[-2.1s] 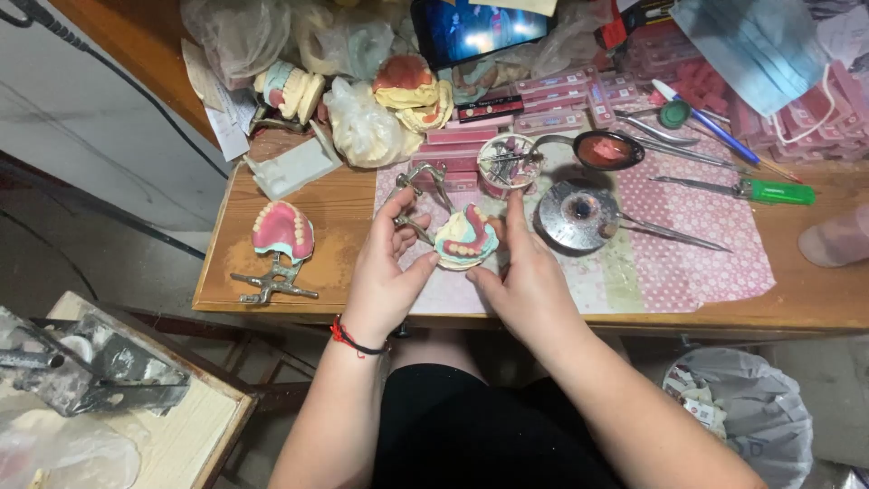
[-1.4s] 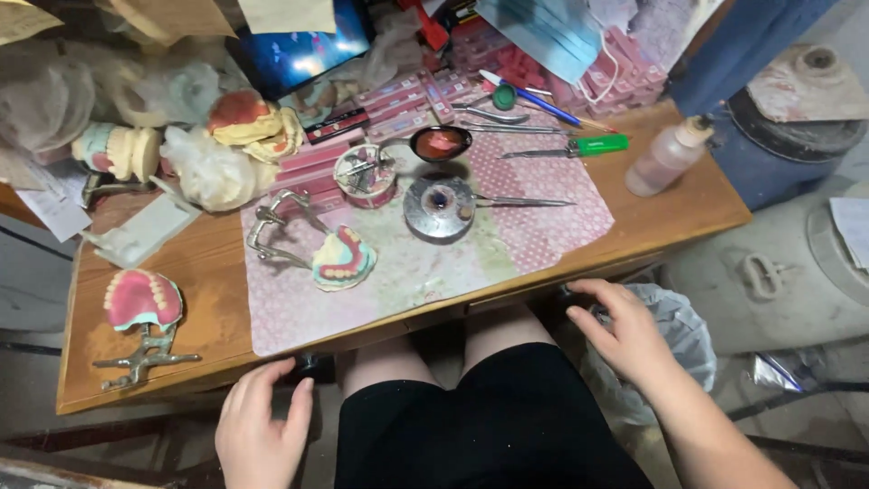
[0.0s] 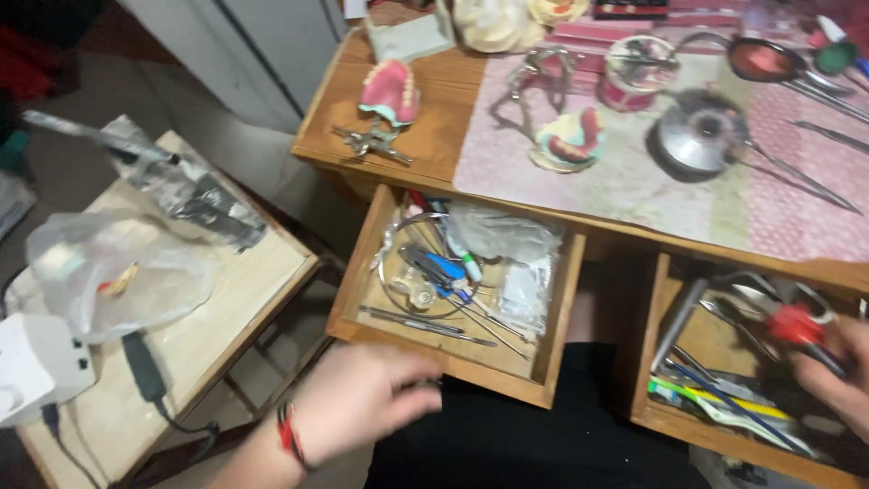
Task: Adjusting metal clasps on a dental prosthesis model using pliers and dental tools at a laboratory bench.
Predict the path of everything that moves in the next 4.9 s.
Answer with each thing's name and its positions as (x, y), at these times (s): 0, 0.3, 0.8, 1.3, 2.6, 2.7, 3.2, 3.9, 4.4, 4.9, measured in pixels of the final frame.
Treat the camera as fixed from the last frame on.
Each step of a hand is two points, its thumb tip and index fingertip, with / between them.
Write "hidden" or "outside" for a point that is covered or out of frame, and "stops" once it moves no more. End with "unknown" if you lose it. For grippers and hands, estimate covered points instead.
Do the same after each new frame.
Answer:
red-handled wire cutters: (798, 330) (777, 331) (717, 335) (600, 251) (633, 255) (578, 284) (547, 302) stops
coil of steel wire: (426, 265) (426, 265) (441, 276) (447, 276) (449, 273) (446, 274) (457, 253) (446, 254) stops
left hand: (438, 402)/(439, 374) (396, 323)/(395, 311) (405, 306)/(405, 306) (382, 243)/(393, 239) (447, 278)/(469, 264) (463, 284)/(483, 256) (490, 312)/(517, 272) stops

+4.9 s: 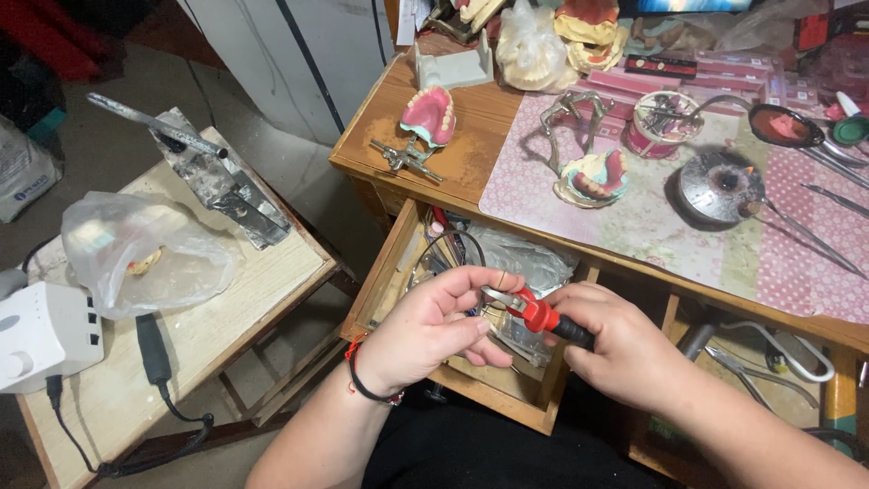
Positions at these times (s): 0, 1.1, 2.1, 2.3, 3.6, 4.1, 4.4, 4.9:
red-handled wire cutters: (538, 314) (521, 370) (785, 378) (785, 378) hidden hidden hidden hidden
coil of steel wire: (448, 268) hidden (484, 299) (484, 299) hidden hidden hidden hidden
small steel bending pliers: (845, 153) (845, 153) (845, 153) (845, 153) (845, 153) (845, 153) (861, 114) outside
wooden drawer with pliers and hand tools: (747, 398) (747, 398) (747, 398) (773, 431) hidden hidden hidden hidden
left hand: (488, 323)/(516, 286) (471, 349)/(480, 366) (459, 362)/(458, 360) (459, 344)/(451, 338) (535, 196)/(538, 192) (532, 200)/(539, 200) (532, 204)/(539, 205) (557, 216)/(556, 200)
right hand: (575, 345)/(548, 341) (536, 361)/(543, 341) (775, 453)/(826, 410) outside/(823, 425) outside (824, 169)/(825, 165) (845, 148)/(864, 153) outside

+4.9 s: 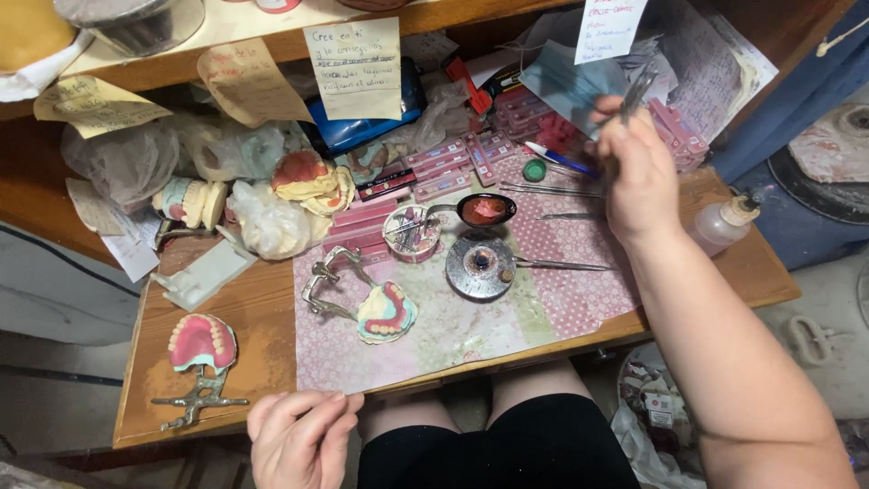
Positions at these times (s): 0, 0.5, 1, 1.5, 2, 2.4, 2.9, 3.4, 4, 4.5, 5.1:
small steel bending pliers: (630, 106) (507, 351) (442, 392) (461, 380) (457, 406) (439, 431) (446, 427) stops
short piece of clasp wire: (364, 393) (389, 406) (417, 421) (430, 398) (440, 423) (396, 433) (401, 437) (421, 434) stops
left hand: (349, 413)/(341, 396) (417, 412)/(422, 407) (401, 442)/(414, 425) (345, 407)/(356, 379) (440, 425)/(423, 429) (397, 442)/(387, 445) (402, 447)/(390, 452) (421, 442)/(409, 427) (409, 436)/(411, 435) (413, 437)/(411, 438) (417, 438)/(412, 437)
right hand: (614, 132)/(604, 158) (487, 395)/(480, 377) (428, 424)/(424, 423) (449, 400)/(444, 382) (449, 422)/(448, 400) (452, 439)/(416, 442) (457, 429)/(427, 431) (459, 422)/(445, 444) (459, 434)/(457, 464) (441, 417)/(432, 427) (455, 426)/(446, 457)

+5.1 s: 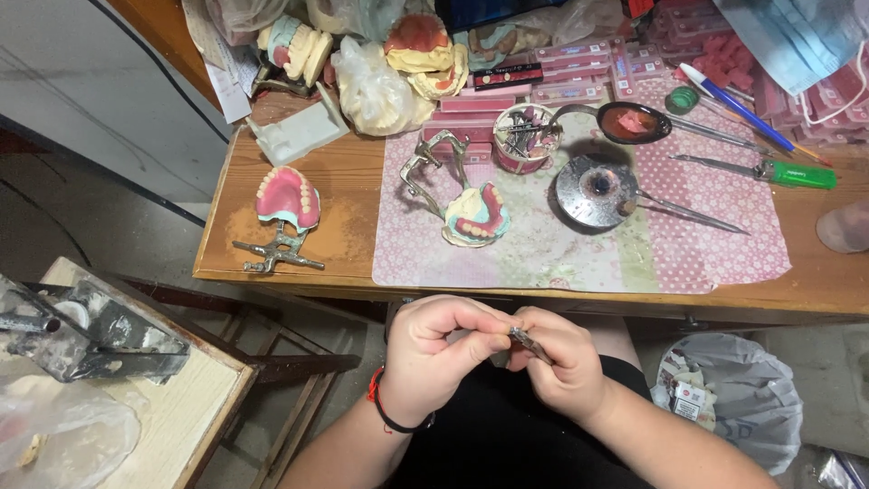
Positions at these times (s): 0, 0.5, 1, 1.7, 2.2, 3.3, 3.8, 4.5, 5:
small steel bending pliers: (530, 344) (531, 348) (525, 343) (528, 352) (529, 353) (514, 325) (512, 317) (582, 294) (566, 293)
short piece of clasp wire: (511, 334) (513, 338) (512, 338) (513, 349) (509, 346) (482, 320) (485, 312) (510, 296) (537, 301)
left hand: (508, 337)/(502, 335) (509, 340)/(503, 335) (510, 338)/(503, 336) (512, 348)/(506, 343) (506, 349)/(501, 344) (479, 322)/(484, 329) (486, 312)/(490, 326) (505, 300)/(501, 310) (536, 298)/(525, 307)
right hand: (530, 343)/(515, 369) (525, 344)/(521, 376) (524, 339)/(506, 340) (523, 345)/(518, 362) (527, 344)/(517, 368) (553, 307)/(536, 287) (557, 314)/(527, 286) (566, 310)/(591, 316) (546, 312)/(543, 300)

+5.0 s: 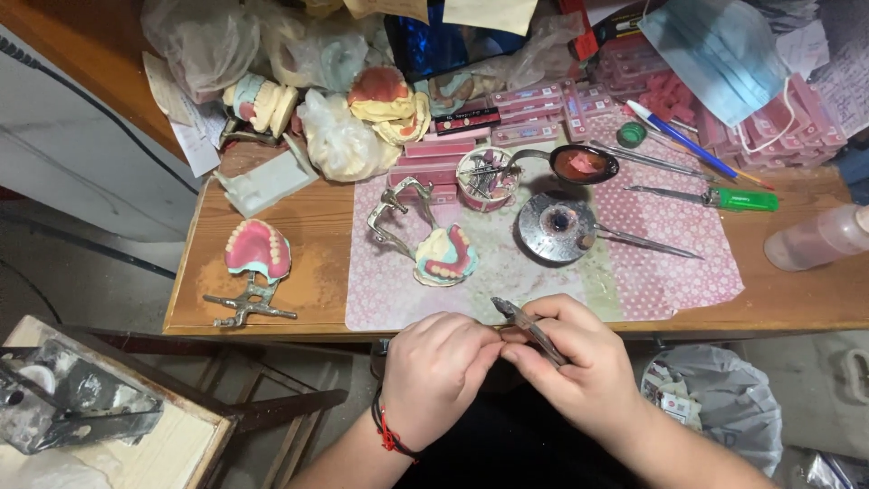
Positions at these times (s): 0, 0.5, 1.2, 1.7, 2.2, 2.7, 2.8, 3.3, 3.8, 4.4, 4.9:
small steel bending pliers: (530, 330) (532, 298) (521, 352) (516, 351) (522, 356) (549, 354) (531, 357) (530, 363) (536, 369) (533, 373) (538, 388)
short piece of clasp wire: (502, 340) (510, 332) (486, 328) (487, 331) (488, 337) (486, 345) (492, 349) (499, 357) (506, 364) (504, 364) (507, 388)
left hand: (500, 337)/(491, 346) (505, 329)/(496, 330) (480, 335)/(476, 337) (481, 333)/(470, 342) (486, 345)/(473, 347) (477, 347)/(469, 351) (479, 357)/(474, 358) (496, 362)/(487, 363) (503, 369)/(496, 370) (501, 364)/(507, 355) (502, 384)/(506, 381)
right hand: (512, 350)/(509, 337) (524, 322)/(525, 329) (526, 384)/(484, 347) (523, 375)/(490, 365) (537, 371)/(514, 388) (547, 366)/(513, 341) (542, 363)/(502, 348) (533, 355)/(519, 355) (533, 356)/(522, 374) (546, 363)/(530, 385) (536, 381)/(538, 405)

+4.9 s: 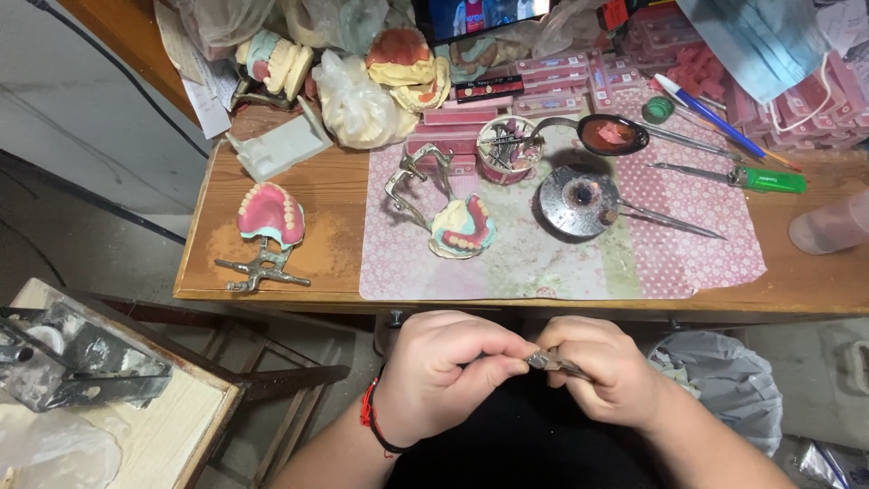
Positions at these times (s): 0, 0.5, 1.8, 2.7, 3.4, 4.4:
small steel bending pliers: (558, 364) (552, 359) (555, 374) (559, 378) stops
short piece of clasp wire: (530, 361) (529, 358) (533, 370) (534, 372) stops
left hand: (524, 358)/(528, 355) (527, 361)/(525, 352) (528, 368)/(530, 362) (533, 370)/(531, 365) (531, 376)/(532, 376) (534, 383)/(528, 375)
right hand: (557, 356)/(557, 382) (550, 349)/(535, 355) (555, 360)/(540, 385) (556, 372)/(553, 400) (551, 368)/(544, 396) (565, 385)/(541, 407)

